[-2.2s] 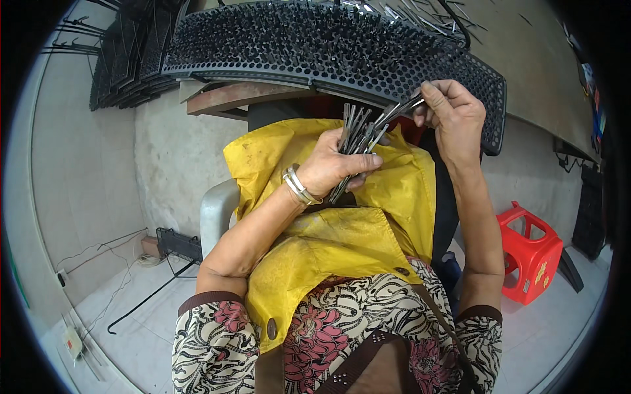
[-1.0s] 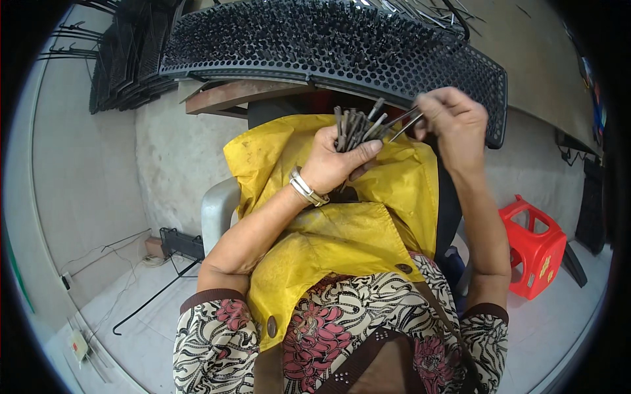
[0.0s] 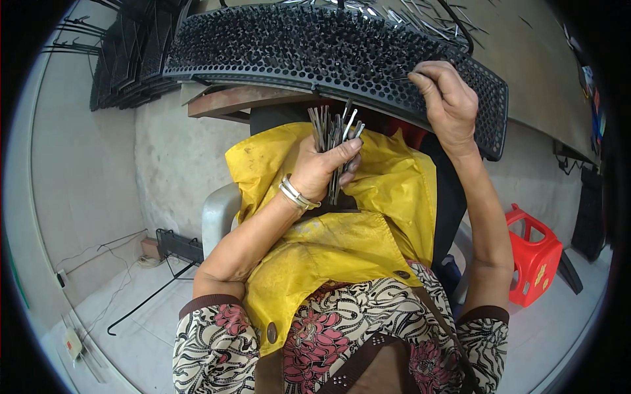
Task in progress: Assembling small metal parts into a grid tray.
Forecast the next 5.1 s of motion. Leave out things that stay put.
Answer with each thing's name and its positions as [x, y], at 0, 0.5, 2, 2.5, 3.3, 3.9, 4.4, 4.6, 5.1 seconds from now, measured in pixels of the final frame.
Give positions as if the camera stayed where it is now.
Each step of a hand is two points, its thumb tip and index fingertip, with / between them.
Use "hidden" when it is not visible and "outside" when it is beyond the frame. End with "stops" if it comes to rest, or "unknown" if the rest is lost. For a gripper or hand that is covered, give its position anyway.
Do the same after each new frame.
bundle of thin metal strips: [333, 148] [298, 140] [340, 157] [343, 154] [351, 173] [343, 168] [337, 166] [342, 162] [406, 137]
thin metal strip: hidden hidden hidden hidden [373, 153] [391, 113] hidden hidden hidden
left hand: [358, 141]/[355, 146] [325, 129]/[321, 134] [368, 155]/[360, 159] [369, 152]/[361, 154] [377, 188]/[366, 186] [372, 181]/[365, 179] [367, 172]/[357, 173] [370, 168]/[361, 169] [438, 145]/[434, 145]
right hand: [417, 73]/[422, 71] [393, 63]/[403, 66] [423, 65]/[425, 59] [394, 68]/[394, 63] [386, 135]/[383, 131] [412, 99]/[411, 98] [387, 70]/[387, 68] [374, 76]/[375, 70] [444, 112]/[443, 113]

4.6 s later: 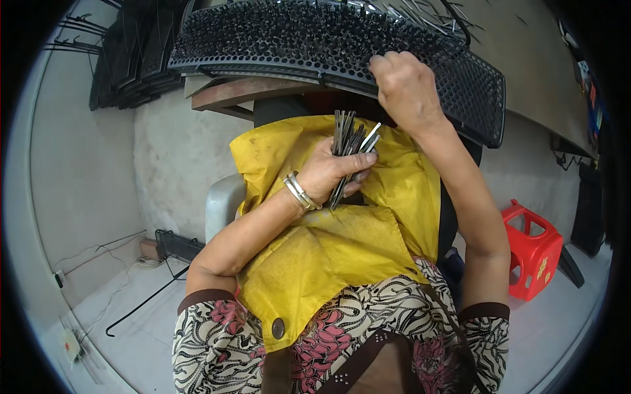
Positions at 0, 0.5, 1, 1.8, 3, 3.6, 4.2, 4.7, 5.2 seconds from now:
bundle of thin metal strips: [348, 154] [410, 127] [425, 128] [417, 133] [429, 107] [416, 112] [422, 108] [422, 107] [424, 123]
thin metal strip: hidden hidden hidden hidden [452, 89] [441, 92] [441, 91] [466, 64] hidden
left hand: [376, 159]/[366, 160] [441, 134]/[437, 135] [449, 130]/[445, 129] [434, 145]/[432, 144] [451, 113]/[449, 111] [439, 113]/[435, 113] [444, 109]/[442, 111] [444, 108]/[443, 107] [443, 126]/[444, 128]
right hand: [377, 70]/[378, 65] [445, 103]/[445, 105] [470, 43]/[473, 42] [425, 58]/[429, 55] [459, 86]/[454, 74] [462, 38]/[466, 39] [446, 84]/[445, 81] [481, 54]/[480, 52] [468, 48]/[470, 43]

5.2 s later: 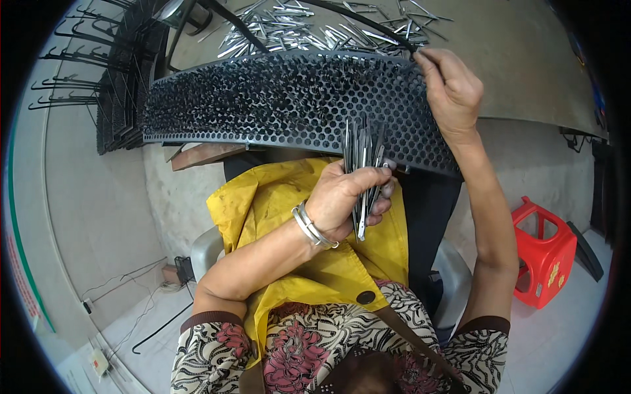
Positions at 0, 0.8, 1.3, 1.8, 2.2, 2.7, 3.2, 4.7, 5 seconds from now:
bundle of thin metal strips: [364, 172] [362, 184] [363, 180] [351, 164] [355, 167] [356, 167] [357, 165] [368, 178] [367, 179]
left hand: [386, 173]/[391, 172] [385, 184]/[390, 183] [384, 181]/[393, 176] [383, 166]/[380, 167] [384, 167]/[377, 169] [387, 167]/[379, 167] [389, 164]/[383, 161] [396, 181]/[391, 186] [398, 183]/[391, 188]
right hand: [423, 56]/[424, 49] [415, 57]/[413, 54] [394, 128]/[392, 123] [419, 130]/[419, 127] [446, 81]/[446, 75] [412, 66]/[414, 58] [401, 129]/[399, 118] [440, 71]/[440, 65] [406, 62]/[406, 53]

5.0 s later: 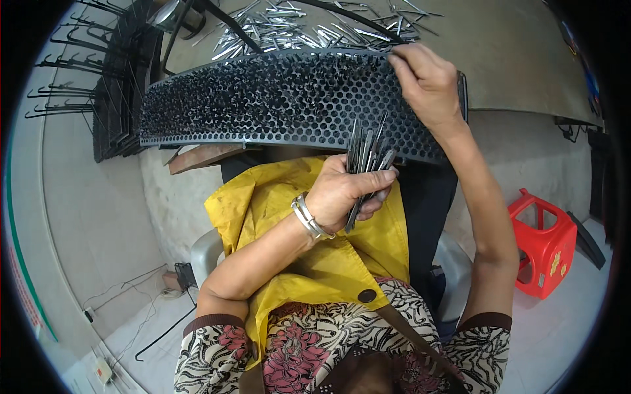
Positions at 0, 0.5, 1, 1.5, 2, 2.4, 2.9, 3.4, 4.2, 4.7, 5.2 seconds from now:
bundle of thin metal strips: [364, 172] [370, 171] [365, 170] [366, 167] [377, 169] [379, 170] [375, 171] [370, 171] stops
thin metal strip: hidden hidden hidden hidden hidden hidden [417, 113] [427, 64] hidden hidden hidden
left hand: [395, 175]/[388, 180] [397, 180]/[393, 180] [396, 173]/[391, 178] [398, 171]/[389, 178] [406, 178]/[396, 179] [411, 181]/[400, 183] [403, 179]/[396, 179] [394, 179]/[393, 178] stops
right hand: [396, 56]/[396, 47] [395, 109]/[391, 105] [406, 49]/[410, 42] [392, 79]/[393, 71] [399, 134]/[399, 130] [390, 149]/[392, 143] [439, 101]/[438, 101] [447, 52]/[447, 53] [426, 66]/[432, 65] [419, 57]/[420, 55] [421, 68]/[424, 61]

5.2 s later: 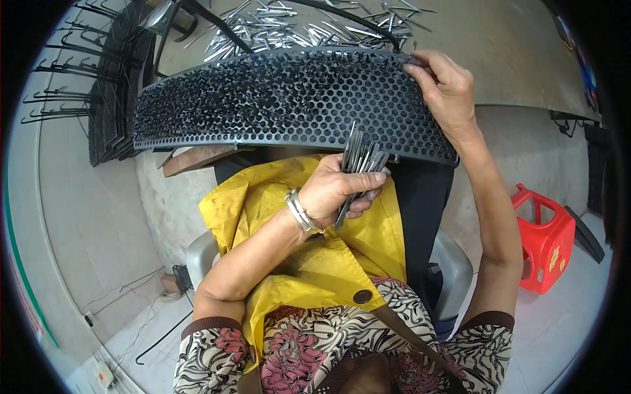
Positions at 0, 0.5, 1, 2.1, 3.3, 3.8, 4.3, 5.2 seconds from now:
thin metal strip: hidden hidden hidden hidden hidden hidden [374, 161] [417, 76]
left hand: [385, 177]/[382, 177] [382, 178]/[379, 178] [383, 177]/[379, 178] [379, 179]/[379, 178] [388, 154]/[390, 156] [372, 149]/[369, 156] [371, 168]/[371, 159] [377, 155]/[374, 157]
right hand: [412, 64]/[414, 57] [413, 61]/[416, 58] [429, 55]/[437, 51] [413, 56]/[414, 49] [404, 133]/[408, 129] [432, 69]/[434, 68] [406, 49]/[409, 48] [436, 68]/[439, 63]

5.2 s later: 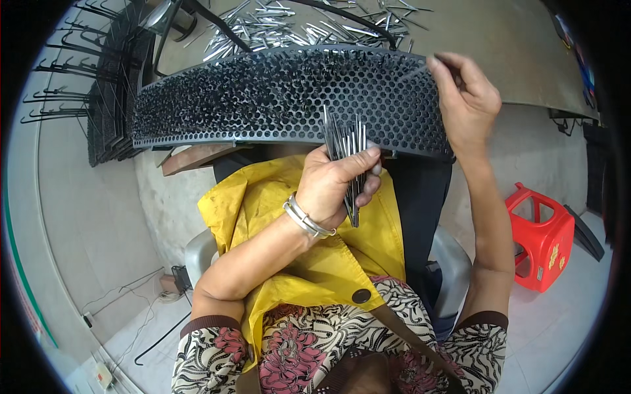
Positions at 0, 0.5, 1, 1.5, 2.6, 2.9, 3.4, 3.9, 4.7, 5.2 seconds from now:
bundle of thin metal strips: [347, 163] [355, 163] [357, 163] [357, 152] [358, 157] [364, 158] [356, 158] [362, 154] [349, 160] [319, 168]
left hand: [375, 150]/[373, 152] [385, 156]/[381, 161] [386, 156]/[384, 162] [388, 145]/[385, 147] [394, 147]/[387, 148] [402, 160]/[396, 160] [393, 155]/[388, 156] [399, 146]/[394, 147] [381, 150]/[374, 155] [348, 160]/[341, 163]
right hand: [432, 63]/[436, 59] [414, 49]/[413, 44] [395, 119]/[394, 107] [408, 125]/[412, 119] [400, 129]/[402, 121] [421, 120]/[424, 115] [443, 53]/[448, 50] [410, 124]/[410, 114] [455, 89]/[461, 81] [446, 135]/[445, 126]

